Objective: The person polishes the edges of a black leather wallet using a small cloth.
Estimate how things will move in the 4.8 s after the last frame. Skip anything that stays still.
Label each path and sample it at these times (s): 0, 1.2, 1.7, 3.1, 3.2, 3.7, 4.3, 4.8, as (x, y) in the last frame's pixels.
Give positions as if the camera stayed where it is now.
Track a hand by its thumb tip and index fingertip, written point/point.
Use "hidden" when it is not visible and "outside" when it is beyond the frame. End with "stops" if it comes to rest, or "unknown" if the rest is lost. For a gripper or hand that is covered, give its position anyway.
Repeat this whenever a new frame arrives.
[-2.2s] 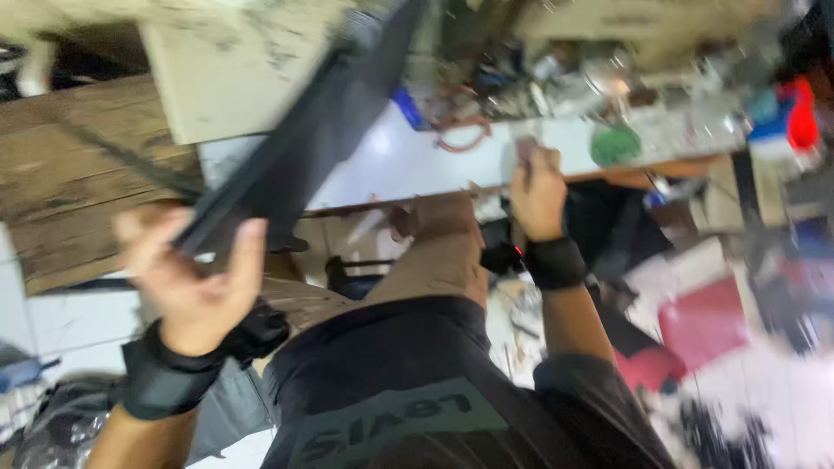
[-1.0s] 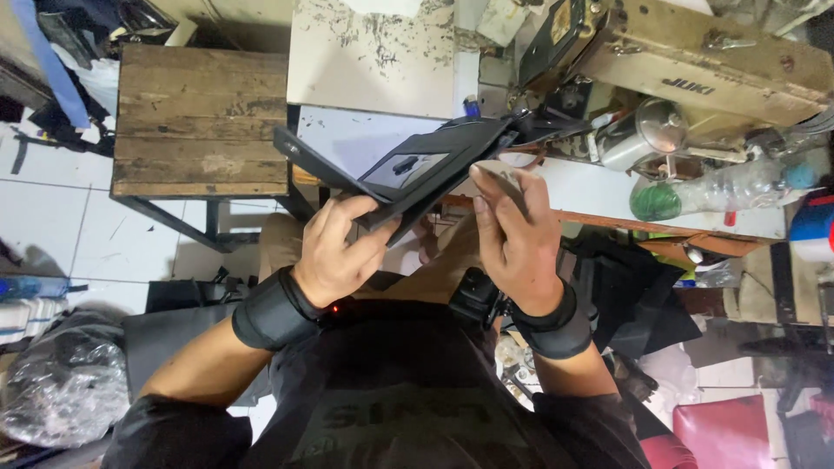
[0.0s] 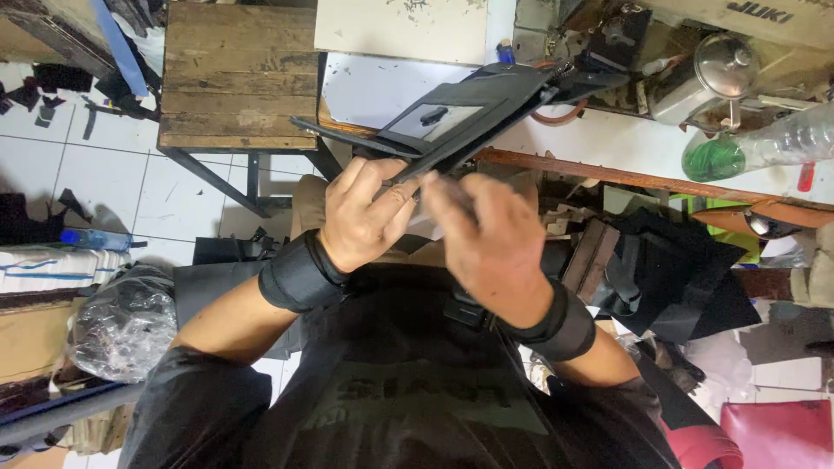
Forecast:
black leather wallet: (472, 117) (460, 103) (453, 105) (461, 102) (462, 99) (464, 120) (473, 126) (472, 118)
small brown and white polishing cloth: (446, 195) (419, 183) (454, 153) (416, 180) (420, 180) (449, 170) (475, 185) (503, 152)
left hand: (407, 189)/(416, 172) (395, 176)/(395, 163) (395, 176)/(407, 153) (389, 172)/(400, 154) (391, 171)/(400, 154) (406, 179)/(409, 154) (414, 199)/(424, 184) (426, 177)/(428, 168)
right hand: (432, 202)/(431, 177) (415, 188)/(398, 165) (450, 177)/(431, 151) (408, 195)/(390, 171) (412, 192)/(397, 170) (444, 195)/(426, 158) (473, 200)/(455, 173) (495, 175)/(485, 149)

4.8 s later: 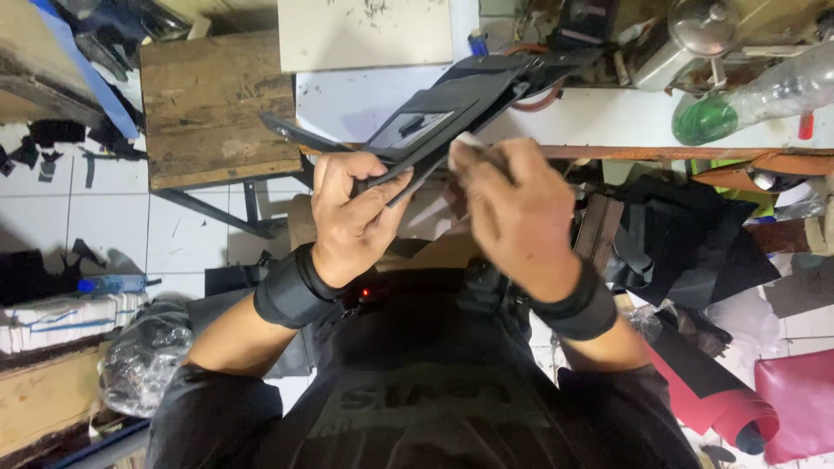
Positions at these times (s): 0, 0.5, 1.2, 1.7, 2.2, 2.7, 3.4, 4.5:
black leather wallet: (443, 120) (442, 112) (452, 115) (449, 123) (442, 123) (441, 125) (464, 115) (417, 107)
small brown and white polishing cloth: (477, 149) (485, 120) (462, 152) (475, 148) (495, 126) (506, 119) (532, 96) (483, 69)
left hand: (408, 184)/(407, 175) (402, 179)/(396, 164) (402, 190)/(401, 177) (405, 191)/(405, 175) (405, 181)/(401, 171) (401, 183)/(405, 167) (408, 177)/(409, 166) (383, 156)/(375, 139)
right hand: (474, 172)/(459, 149) (473, 142)/(466, 107) (459, 170)/(445, 143) (477, 169)/(456, 147) (497, 147)/(476, 122) (505, 150)/(492, 129) (528, 127)/(525, 114) (476, 106)/(467, 62)

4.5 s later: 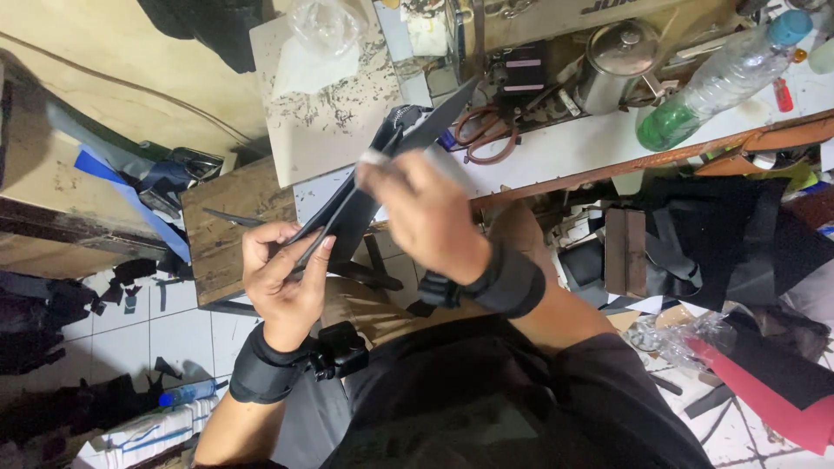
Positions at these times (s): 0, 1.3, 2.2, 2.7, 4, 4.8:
black leather wallet: (349, 198) (369, 192) (361, 193) (359, 182) (365, 177) (365, 172)
small brown and white polishing cloth: (378, 164) (424, 126) (413, 134) (324, 229) (353, 205) (362, 197)
left hand: (330, 242)/(318, 231) (342, 238)/(330, 227) (343, 235)/(332, 224) (335, 235)/(322, 225) (351, 227)/(341, 216) (348, 230)/(339, 218)
right hand: (383, 190)/(360, 164) (422, 145)/(420, 132) (425, 161)/(407, 148) (329, 249)/(303, 236) (362, 222)/(347, 209) (372, 222)/(353, 207)

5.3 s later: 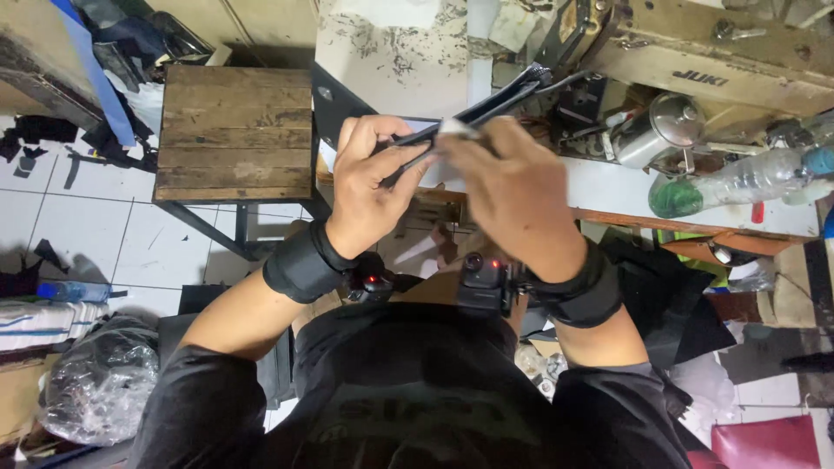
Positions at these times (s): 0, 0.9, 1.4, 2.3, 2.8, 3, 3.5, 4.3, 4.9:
black leather wallet: (472, 117) (466, 117) (464, 116) (474, 129) (474, 130) (462, 137) (471, 137) (463, 132) (482, 119)
small brown and white polishing cloth: (459, 132) (431, 159) (482, 127) (516, 128) (549, 99) (508, 125) (550, 105) (520, 107) (468, 137)
left hand: (420, 166)/(425, 146) (419, 167)/(427, 140) (417, 167)/(427, 143) (424, 178)/(442, 151) (423, 169)/(430, 149) (420, 170)/(428, 150) (418, 173)/(424, 154) (418, 168)/(424, 150) (420, 165)/(424, 147)
right hand: (463, 162)/(444, 140) (427, 177)/(417, 148) (480, 169)/(462, 125) (503, 150)/(499, 129) (547, 116)/(539, 102) (498, 142)/(490, 132) (540, 123)/(537, 108) (498, 131)/(492, 117) (466, 155)/(452, 136)

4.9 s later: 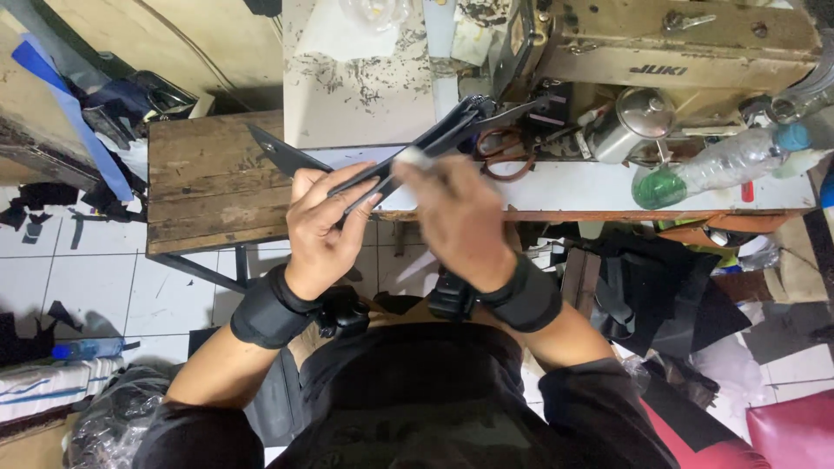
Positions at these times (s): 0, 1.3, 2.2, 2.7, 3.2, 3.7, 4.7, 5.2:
black leather wallet: (427, 143) (413, 171) (403, 169) (412, 155) (410, 157) (412, 156) (433, 153) (425, 151)
small brown and white polishing cloth: (417, 162) (439, 155) (424, 155) (416, 183) (384, 212) (382, 216) (401, 207) (425, 186)
left hand: (375, 194)/(374, 177) (385, 221)/(393, 194) (385, 220)/(389, 193) (383, 221)/(388, 202) (375, 227)/(383, 206) (372, 231)/(363, 229) (399, 225)/(405, 205) (388, 215)/(394, 189)
right hand: (418, 179)/(399, 164) (446, 185)/(420, 163) (419, 176)/(409, 160) (419, 194)/(403, 181) (403, 214)/(375, 216) (400, 223)/(376, 223) (410, 210)/(376, 208) (435, 185)/(411, 193)

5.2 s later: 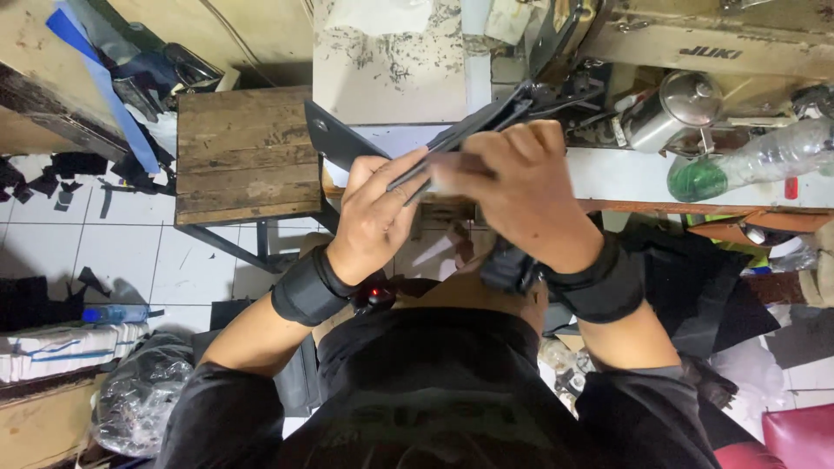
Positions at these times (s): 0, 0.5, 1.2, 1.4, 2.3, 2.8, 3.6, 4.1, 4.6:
black leather wallet: (456, 135) (451, 135) (450, 138) (447, 150) (451, 147) (441, 159) (432, 159) (445, 144) (396, 144)
small brown and white polishing cloth: (455, 171) (454, 158) (454, 159) (493, 130) (495, 128) (481, 131) (476, 130) (502, 94) (553, 69)
left hand: (414, 199)/(422, 173) (411, 192)/(416, 169) (409, 197)/(415, 172) (408, 193)/(413, 171) (406, 196)/(418, 173) (405, 193)/(416, 171) (399, 192)/(409, 173) (389, 186)/(395, 165) (322, 124)/(324, 112)
right hand: (464, 170)/(440, 177) (446, 154)/(436, 160) (454, 161)/(432, 162) (502, 141)/(480, 139) (510, 142)/(487, 131) (480, 136)/(468, 134) (481, 135)/(464, 133) (491, 97)/(492, 95) (560, 95)/(544, 60)

